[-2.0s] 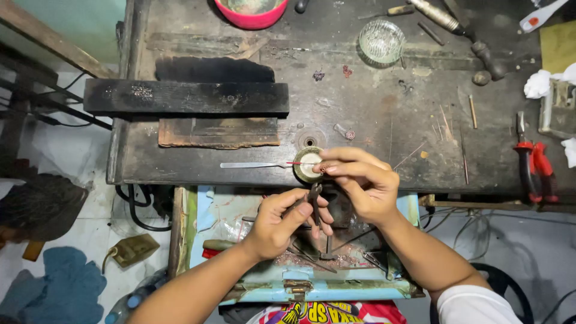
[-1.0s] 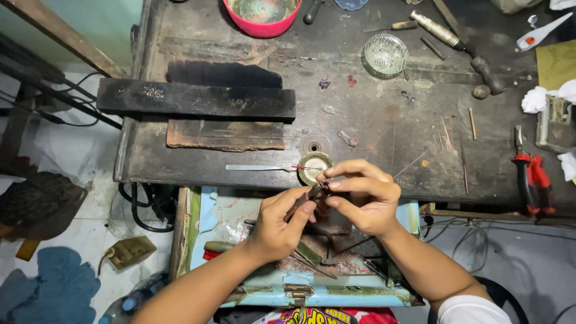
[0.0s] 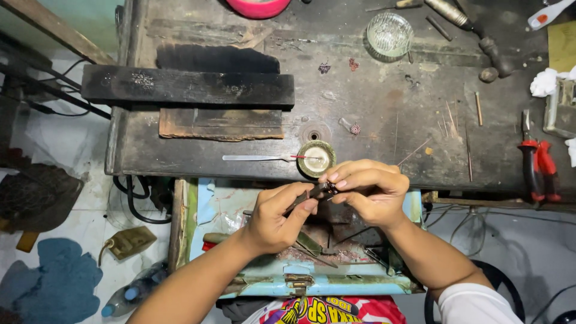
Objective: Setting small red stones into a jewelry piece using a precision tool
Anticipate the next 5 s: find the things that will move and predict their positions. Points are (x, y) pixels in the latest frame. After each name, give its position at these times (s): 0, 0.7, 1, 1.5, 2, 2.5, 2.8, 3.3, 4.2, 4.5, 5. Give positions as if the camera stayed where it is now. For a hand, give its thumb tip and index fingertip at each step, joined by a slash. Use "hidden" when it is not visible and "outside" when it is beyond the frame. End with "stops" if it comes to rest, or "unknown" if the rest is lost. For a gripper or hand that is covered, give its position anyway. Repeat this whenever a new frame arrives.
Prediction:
left hand: (311, 197)/(318, 199) (316, 200)/(320, 213) (315, 201)/(322, 208) (315, 201)/(325, 205) (311, 201)/(318, 211) (313, 204)/(318, 214) (313, 207)/(317, 217) (313, 207)/(314, 220) stops

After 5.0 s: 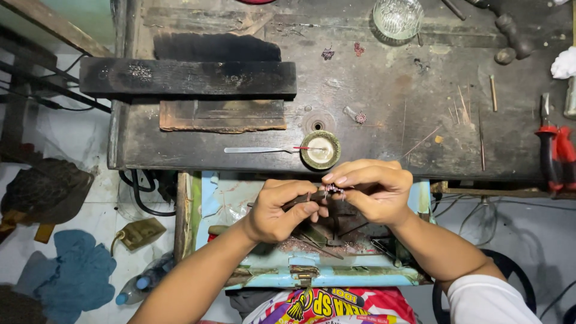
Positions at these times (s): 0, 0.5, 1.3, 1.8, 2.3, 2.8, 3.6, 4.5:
dark metal pliers: (314, 195) (313, 199) (324, 185) (321, 189) (320, 189) (322, 190) (326, 199) (332, 204)
red stone cluster jewelry piece: (332, 189) (333, 194) (338, 170) (332, 177) (332, 179) (335, 177) (331, 184) (338, 178)
left hand: (319, 204)/(319, 210) (321, 205)/(322, 202) (324, 197)/(338, 197) (324, 201)/(337, 201) (322, 198)/(333, 203) (325, 197)/(334, 194) (329, 210)/(340, 211) (335, 213)/(347, 215)
right hand: (333, 194)/(339, 187) (334, 200)/(340, 193) (344, 169)/(358, 145) (332, 177)/(340, 174) (333, 178)/(339, 177) (339, 187)/(343, 175) (336, 189)/(338, 181) (342, 184)/(344, 176)

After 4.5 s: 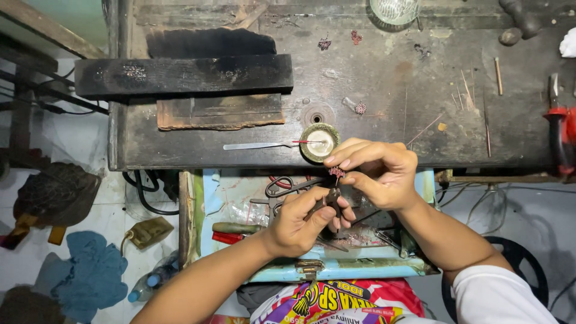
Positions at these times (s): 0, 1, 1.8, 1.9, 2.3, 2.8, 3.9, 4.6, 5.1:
dark metal pliers: (332, 198) (326, 187) (328, 188) (328, 187) (328, 186) (328, 186) (328, 186) stops
red stone cluster jewelry piece: (337, 171) (328, 167) (328, 168) (327, 167) (329, 165) (328, 165) (331, 164) (334, 161) (324, 165)
left hand: (335, 207)/(347, 209) (328, 199)/(342, 199) (329, 199)/(341, 202) (329, 201)/(343, 202) (329, 200)/(343, 199) (329, 199)/(341, 203) (327, 200)/(342, 199) stops
right hand: (341, 178)/(343, 169) (333, 173)/(331, 165) (334, 173)/(330, 167) (334, 172)/(331, 166) (335, 170)/(331, 163) (334, 172)/(332, 165) (335, 169)/(336, 160) (325, 167)/(345, 161) (323, 171)/(345, 165)

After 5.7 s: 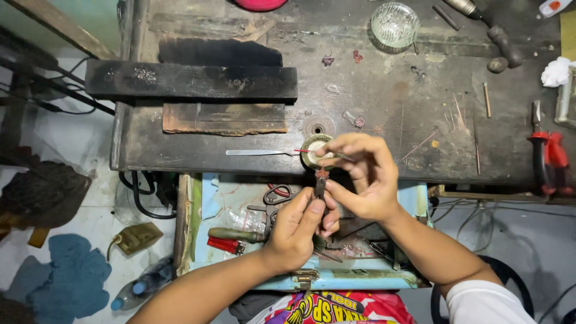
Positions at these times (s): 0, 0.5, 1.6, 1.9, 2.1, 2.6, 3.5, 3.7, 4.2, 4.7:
dark metal pliers: (320, 190) (322, 188) (323, 185) (323, 183) (322, 184) (338, 195) (327, 193) (329, 193) (328, 193) (316, 199)
red stone cluster jewelry piece: (321, 174) (327, 164) (323, 166) (323, 167) (322, 169) (327, 163) (401, 101) (385, 110) (349, 141) (343, 143)
left hand: (321, 205)/(332, 210) (321, 204)/(337, 204) (324, 200)/(338, 200) (323, 198)/(336, 201) (322, 199)/(334, 205) (334, 208)/(345, 210) (313, 217)/(320, 207) (311, 216)/(321, 208) (306, 219)/(321, 211) (281, 215)/(295, 205)
right hand: (328, 181)/(348, 154) (325, 172)/(332, 161) (323, 170)/(324, 163) (326, 171)/(323, 169) (324, 172)/(323, 169) (321, 174)/(340, 143) (389, 107)/(406, 93) (371, 114)/(384, 96) (349, 147)/(348, 126) (378, 138)/(382, 105)

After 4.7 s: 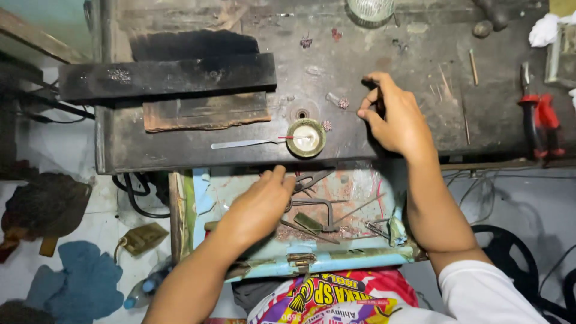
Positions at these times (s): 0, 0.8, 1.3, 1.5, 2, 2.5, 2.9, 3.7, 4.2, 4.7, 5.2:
dark metal pliers: (307, 183) (302, 166) (302, 160) (301, 163) (301, 166) (303, 168) (305, 170) (304, 172) stops
short thin copper wire: hidden hidden (329, 153) (330, 155) (334, 163) (337, 165) (338, 168) (332, 169) (331, 169) stops
left hand: (273, 202)/(287, 190) (309, 170)/(310, 155) (301, 170)/(303, 152) (302, 169)/(304, 151) (305, 175)/(304, 157) (306, 174)/(305, 155) (310, 178)/(310, 158) (306, 179)/(308, 162) stops
right hand: (363, 114)/(365, 80) (340, 119)/(348, 115) (318, 155)/(334, 160) (316, 158)/(331, 164) (313, 163)/(318, 156) (315, 161)/(319, 162) (316, 164)/(322, 165) (315, 168)/(321, 169) (315, 168)/(320, 170) stops

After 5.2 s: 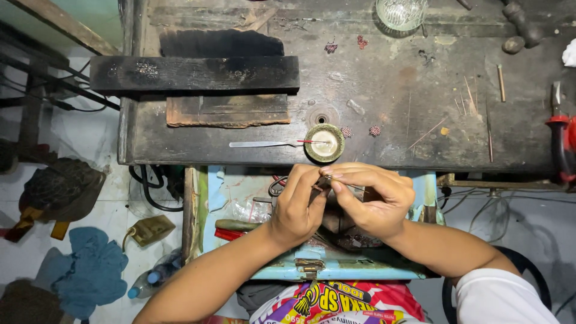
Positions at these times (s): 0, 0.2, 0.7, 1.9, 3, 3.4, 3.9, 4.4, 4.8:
dark metal pliers: (321, 184) (321, 184) (323, 186) (322, 191) (314, 205) (316, 206) (317, 210) (314, 223) (310, 224)
short thin copper wire: (350, 184) (350, 185) (352, 188) (354, 195) hidden hidden hidden hidden hidden
left hand: (323, 188)/(327, 175) (324, 187)/(328, 175) (323, 187)/(327, 177) (325, 184)/(328, 182) (329, 193)/(317, 205) (336, 190)/(325, 204) (332, 196)/(320, 209) (329, 221)/(310, 222) (325, 217)/(307, 220)
right hand: (332, 181)/(337, 183) (332, 181)/(336, 182) (332, 183)/(336, 184) (333, 189)/(337, 190) (326, 206)/(332, 205) (328, 206)/(330, 207) (323, 211)/(326, 212) (332, 238)/(340, 231) (327, 236)/(331, 228)

